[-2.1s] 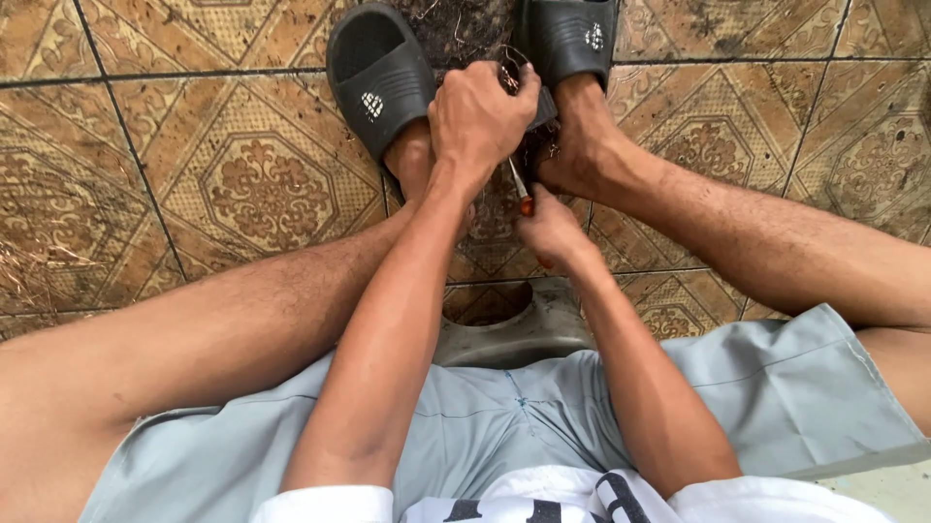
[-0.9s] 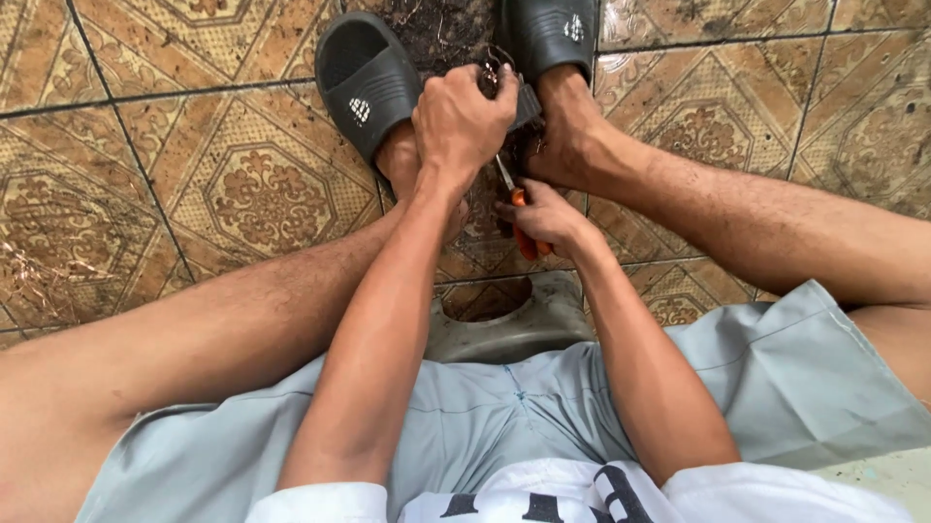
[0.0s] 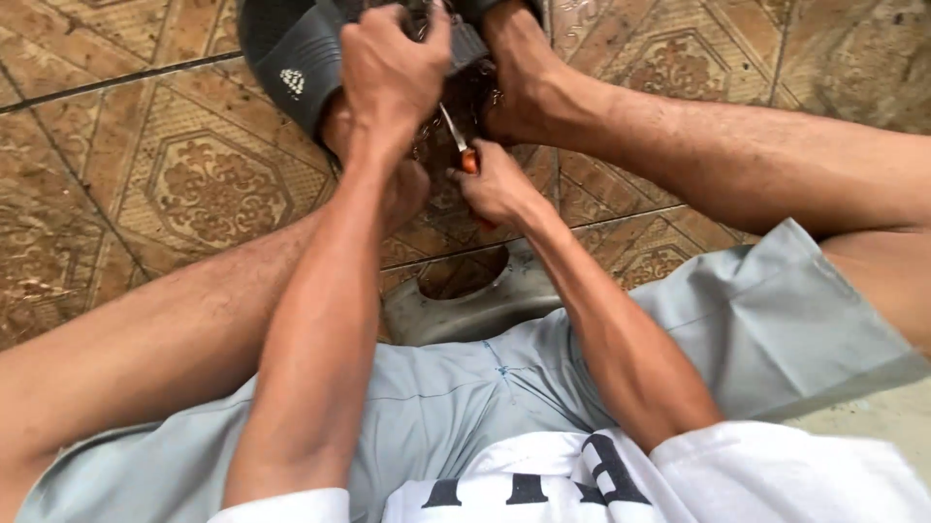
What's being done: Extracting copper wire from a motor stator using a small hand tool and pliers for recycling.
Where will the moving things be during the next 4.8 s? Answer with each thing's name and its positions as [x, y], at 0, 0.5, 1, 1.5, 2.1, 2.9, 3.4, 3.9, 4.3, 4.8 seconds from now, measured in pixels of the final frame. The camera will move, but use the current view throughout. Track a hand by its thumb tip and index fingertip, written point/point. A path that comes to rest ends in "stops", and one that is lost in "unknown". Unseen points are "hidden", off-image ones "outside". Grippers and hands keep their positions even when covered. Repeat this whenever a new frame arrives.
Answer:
orange-handled needle-nose pliers: [468, 160] [475, 149] [477, 152] [458, 173] [455, 158] [450, 165] [458, 184] [463, 165] [460, 161] [445, 130]
left hand: [436, 6]/[426, 42] [439, 15]/[433, 51] [439, 22]/[431, 70] [435, 16]/[433, 46] [431, 19]/[423, 69] stops
right hand: [458, 177]/[461, 172] [475, 172]/[482, 161] [487, 171]/[487, 137] [443, 157]/[442, 159] [451, 176]/[462, 152] [429, 157]/[432, 158] [448, 196]/[452, 196] [459, 161]/[453, 176] [457, 161]/[447, 171] [446, 158]/[444, 132]

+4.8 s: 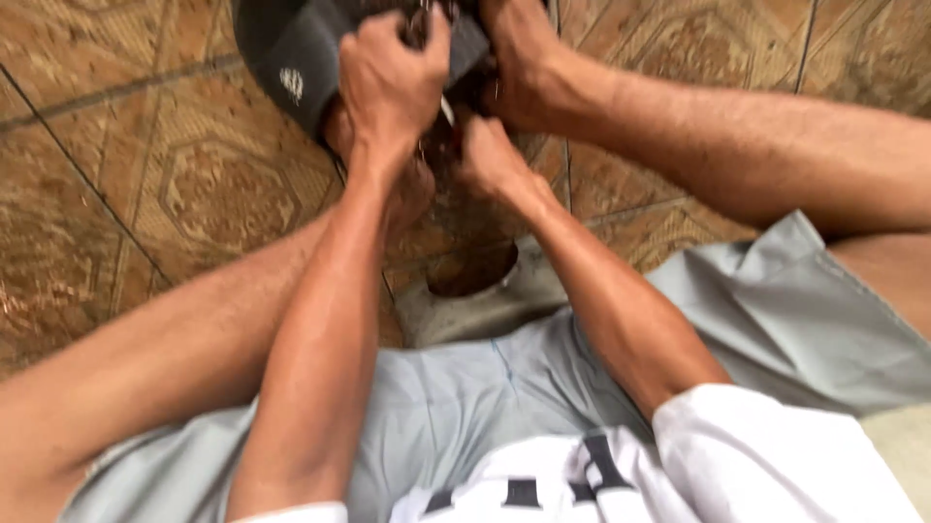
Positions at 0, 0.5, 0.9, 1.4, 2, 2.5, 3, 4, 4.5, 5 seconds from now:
orange-handled needle-nose pliers: [455, 134] [456, 132] [453, 149] [463, 148] [462, 144] [510, 185] [511, 191] [587, 158] [589, 138] outside
motor stator with copper windings: [439, 55] [456, 66] [453, 70] [442, 53] [444, 45] [437, 44] [451, 53] [433, 44] [480, 40] [507, 25]
left hand: [437, 19]/[426, 71] [454, 18]/[430, 56] [445, 19]/[434, 60] [428, 9]/[426, 56] [429, 6]/[427, 53] [420, 0]/[420, 52] outside/[451, 36] outside [396, 8]/outside [386, 26]/[408, 6]
right hand: [457, 161]/[455, 136] [451, 158]/[454, 139] [445, 156]/[445, 152] [470, 178]/[473, 146] [473, 175]/[473, 132] [516, 214]/[516, 174] [509, 210]/[507, 181] [587, 192]/[587, 154] [586, 165]/[586, 125] [576, 2]/outside

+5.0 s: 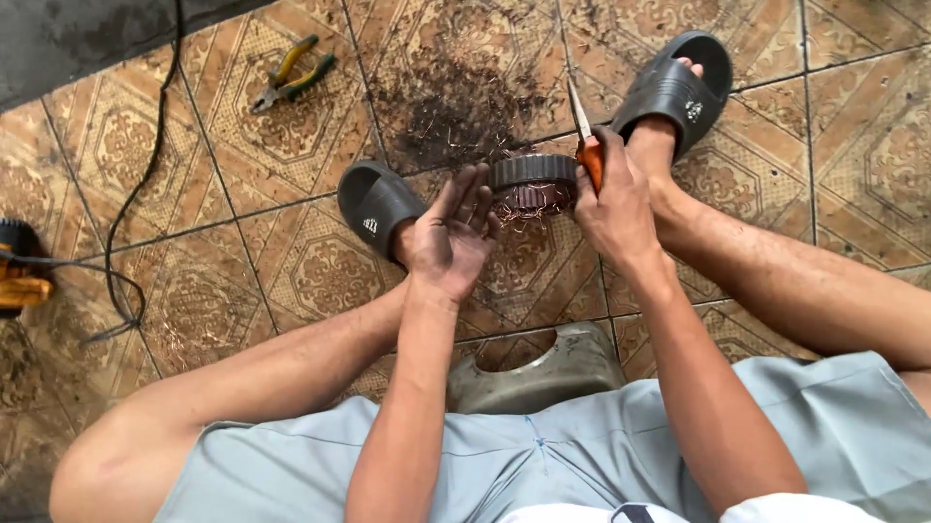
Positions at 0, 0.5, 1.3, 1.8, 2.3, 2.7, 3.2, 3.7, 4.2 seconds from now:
orange-handled needle-nose pliers: [588, 147] [579, 171] [561, 274] [533, 272] [541, 276] [539, 274] [520, 267] [519, 257] [515, 269]
motor stator with copper windings: [532, 182] [494, 176] [516, 178] [501, 193] [492, 196] stops
left hand: [446, 184]/[464, 170] [461, 190]/[462, 176] [515, 149]/[498, 144] [516, 159]/[509, 167] [513, 214]/[508, 206] [477, 253]/[483, 227] [468, 255]/[476, 234] [465, 225]/[465, 224] [488, 239]/[478, 221]
right hand: [583, 168]/[589, 127] [572, 194]/[582, 158] [552, 305]/[558, 266] [527, 277]/[530, 255] [538, 293]/[543, 268] [539, 299]/[544, 269] [521, 289]/[526, 255] [518, 292]/[515, 251] [520, 289]/[534, 272]

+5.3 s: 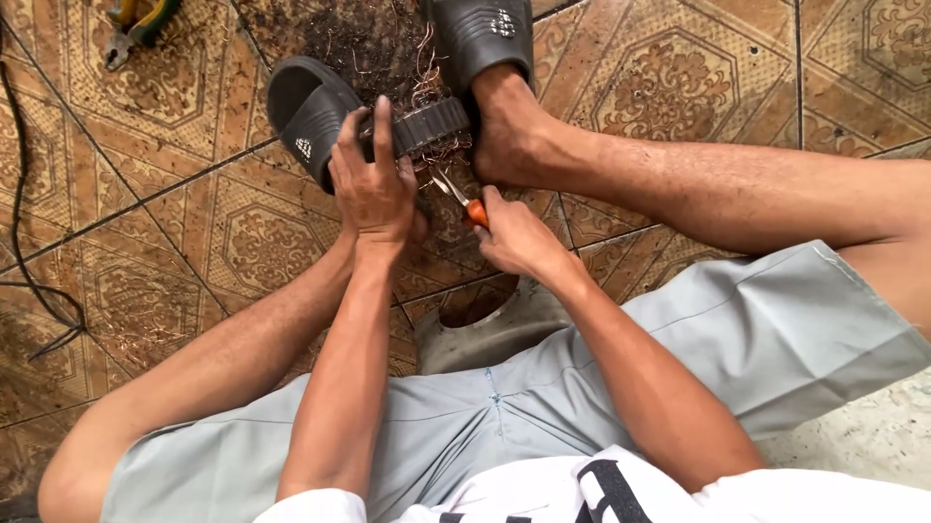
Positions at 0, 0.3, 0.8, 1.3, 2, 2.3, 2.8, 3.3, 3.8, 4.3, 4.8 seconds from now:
orange-handled needle-nose pliers: [471, 209] [463, 208] [459, 198] [463, 199] [468, 194] [455, 204] [460, 193] [457, 175] [470, 207] [478, 208] [479, 217]
left hand: [392, 149]/[384, 102] [420, 158]/[388, 110] [452, 212]/[457, 218] [456, 210]/[472, 214] [466, 204]/[470, 213] [423, 195]/[420, 206] [413, 98]/[423, 127] [398, 96]/[405, 133] [377, 81]/[388, 118] [380, 85]/[378, 145] [384, 87]/[377, 144]
right hand: [477, 231]/[486, 212] [467, 226]/[472, 214] [458, 219]/[472, 212] [474, 190]/[473, 150] [485, 211]/[482, 149] [484, 164]/[464, 83] [462, 221]/[463, 210] [473, 175]/[449, 167] [478, 239]/[471, 222] [493, 245]/[490, 228] [494, 251]/[502, 235]

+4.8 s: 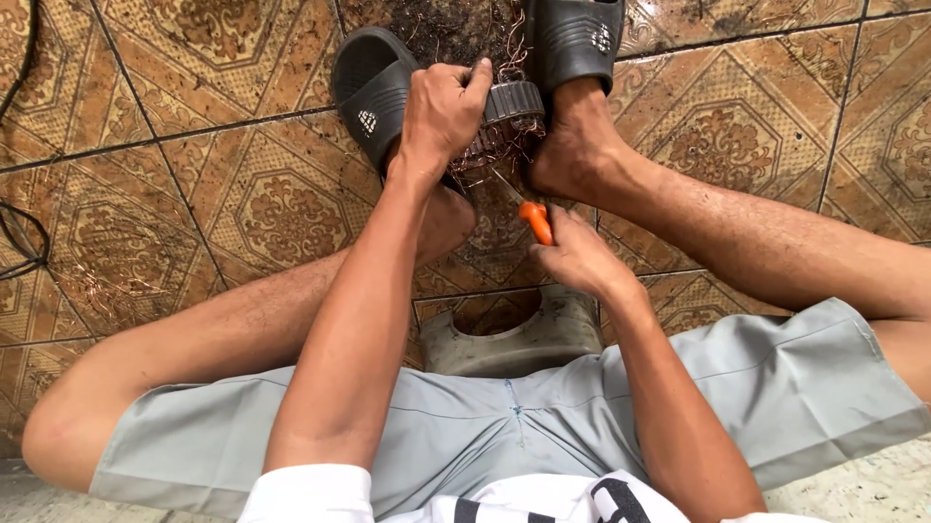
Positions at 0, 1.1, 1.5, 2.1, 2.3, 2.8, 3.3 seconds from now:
orange-handled needle-nose pliers: [531, 214] [514, 180] [524, 215] [533, 218] [527, 217] stops
motor stator with copper windings: [489, 113] [489, 126] [487, 104] [479, 110] [485, 98] [486, 89] [483, 97]
left hand: [483, 63]/[460, 116] [481, 85]/[463, 125] [475, 67]/[461, 116] [485, 68]/[478, 108] [504, 55]/[496, 96] [520, 49]/[500, 75] [492, 52]/[485, 95]
right hand: [540, 249]/[547, 237] [536, 203]/[538, 163] [527, 243]/[518, 223] [542, 236]/[528, 216] [537, 239]/[522, 219] stops

